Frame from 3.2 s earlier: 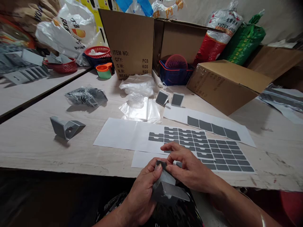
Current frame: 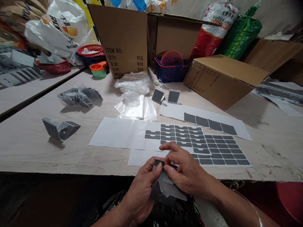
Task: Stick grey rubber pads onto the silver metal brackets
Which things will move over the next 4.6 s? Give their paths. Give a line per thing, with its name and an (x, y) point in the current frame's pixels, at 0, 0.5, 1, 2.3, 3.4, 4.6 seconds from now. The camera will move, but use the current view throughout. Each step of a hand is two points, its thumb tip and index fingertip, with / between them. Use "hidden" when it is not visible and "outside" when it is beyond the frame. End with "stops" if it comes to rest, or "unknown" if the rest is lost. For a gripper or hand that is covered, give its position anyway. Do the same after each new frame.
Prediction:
left hand: (163, 162)/(167, 162) (163, 162)/(167, 163) (164, 164)/(168, 163) (167, 168)/(170, 165) (162, 164)/(165, 169) (162, 165)/(165, 165)

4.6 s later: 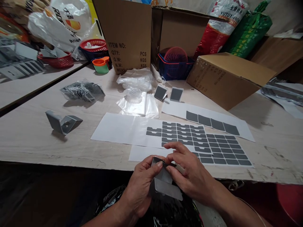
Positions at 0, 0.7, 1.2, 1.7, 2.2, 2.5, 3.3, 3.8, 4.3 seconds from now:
left hand: (163, 161)/(166, 161) (159, 159)/(161, 157) (159, 158)/(161, 156) (158, 159)/(160, 156) (156, 158)/(160, 156) (156, 159)/(160, 157) (159, 161)/(162, 159) (161, 164)/(165, 162) (162, 159)/(164, 157)
right hand: (174, 167)/(168, 169) (175, 167)/(177, 166) (173, 166)/(170, 168) (171, 165)/(170, 172) (172, 164)/(170, 172) (173, 166)/(170, 170) (174, 169)/(173, 171) (176, 169)/(176, 171) (182, 163)/(175, 164)

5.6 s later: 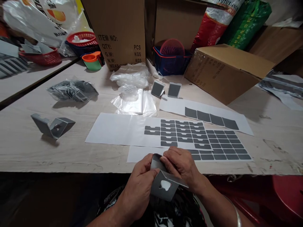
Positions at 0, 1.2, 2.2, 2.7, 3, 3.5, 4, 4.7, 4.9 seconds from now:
silver metal bracket: (164, 180) (158, 170) (159, 169) (162, 173) (162, 174) (161, 182) (163, 183) (163, 182) (163, 174)
notched grey rubber pad: (158, 157) (160, 154) (160, 154) (161, 156) (160, 156) (161, 161) (162, 165) (162, 163) (162, 158)
left hand: (162, 172)/(158, 172) (162, 159)/(164, 153) (166, 162)/(162, 153) (163, 166)/(164, 154) (161, 165)/(161, 155) (159, 160)/(155, 164) (157, 165)/(158, 165) (160, 160)/(159, 165) (157, 156)/(159, 156)
right hand: (164, 158)/(166, 164) (178, 157)/(171, 153) (176, 152)/(171, 152) (172, 158)/(165, 158) (172, 158)/(167, 158) (173, 165)/(168, 162) (171, 162)/(167, 168) (168, 161)/(168, 171) (171, 156)/(164, 160)

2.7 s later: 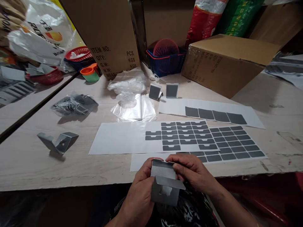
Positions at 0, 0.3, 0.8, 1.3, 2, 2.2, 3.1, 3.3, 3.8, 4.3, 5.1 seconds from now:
silver metal bracket: (165, 183) (165, 183) (165, 193) (167, 193) (167, 192) (166, 184) (135, 133) (140, 130) (145, 134) stops
notched grey rubber pad: (162, 164) (162, 164) (163, 169) (164, 173) (164, 171) (164, 166) (131, 124) (137, 121) (146, 124) stops
left hand: (165, 175)/(166, 162) (163, 174)/(163, 163) (160, 169)/(157, 173) (159, 173)/(161, 174) (162, 168)/(161, 173) (159, 164)/(161, 164) (128, 128)/(131, 124) (133, 127)/(135, 121) (140, 128)/(140, 125) (142, 130)/(142, 127) (140, 126)/(140, 128)
right hand: (175, 165)/(167, 165) (174, 165)/(170, 165) (176, 172)/(171, 170) (174, 169)/(170, 176) (170, 168)/(172, 179) (173, 163)/(166, 168) (145, 130)/(138, 129) (149, 125)/(143, 127) (158, 118)/(153, 118) (153, 124)/(150, 126) (154, 121)/(151, 124)

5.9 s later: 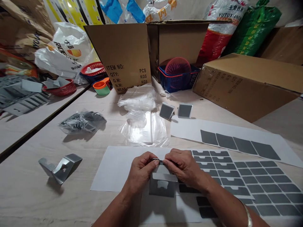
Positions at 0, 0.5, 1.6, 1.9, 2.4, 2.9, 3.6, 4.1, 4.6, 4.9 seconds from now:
silver metal bracket: (163, 179) (162, 173) (157, 172) (159, 175) (153, 206) (155, 166) (156, 188) (158, 179) (160, 174) (160, 172)
left hand: (158, 160)/(158, 165) (155, 157)/(158, 156) (149, 159)/(153, 153) (148, 163)/(151, 156) (148, 162)/(170, 182) (137, 159)/(155, 161) (163, 183)/(173, 179) (154, 162)/(165, 172) (156, 159)/(167, 165) (157, 157)/(168, 164)
right hand: (166, 160)/(169, 168) (169, 155)/(169, 162) (175, 193)/(165, 172) (176, 185)/(164, 176) (168, 203)/(161, 205) (170, 162)/(166, 151) (173, 174)/(169, 167) (208, 153)/(205, 153) (225, 148)/(222, 150) (219, 202)/(211, 202)

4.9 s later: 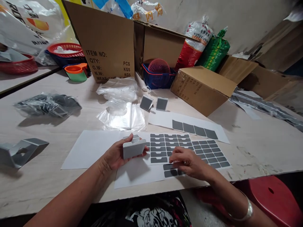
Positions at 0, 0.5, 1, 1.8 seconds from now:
silver metal bracket: (134, 147) (133, 144) (134, 142) (147, 141)
white sheet of small rectangular grey pads: (203, 158) (203, 158) (186, 159) (180, 173)
left hand: (133, 135)/(142, 141) (131, 135)/(140, 136) (133, 138)/(142, 139) (148, 136)/(153, 136)
right hand: (176, 163)/(170, 164) (176, 154)/(169, 156) (165, 188)/(161, 170) (169, 221)/(164, 199)

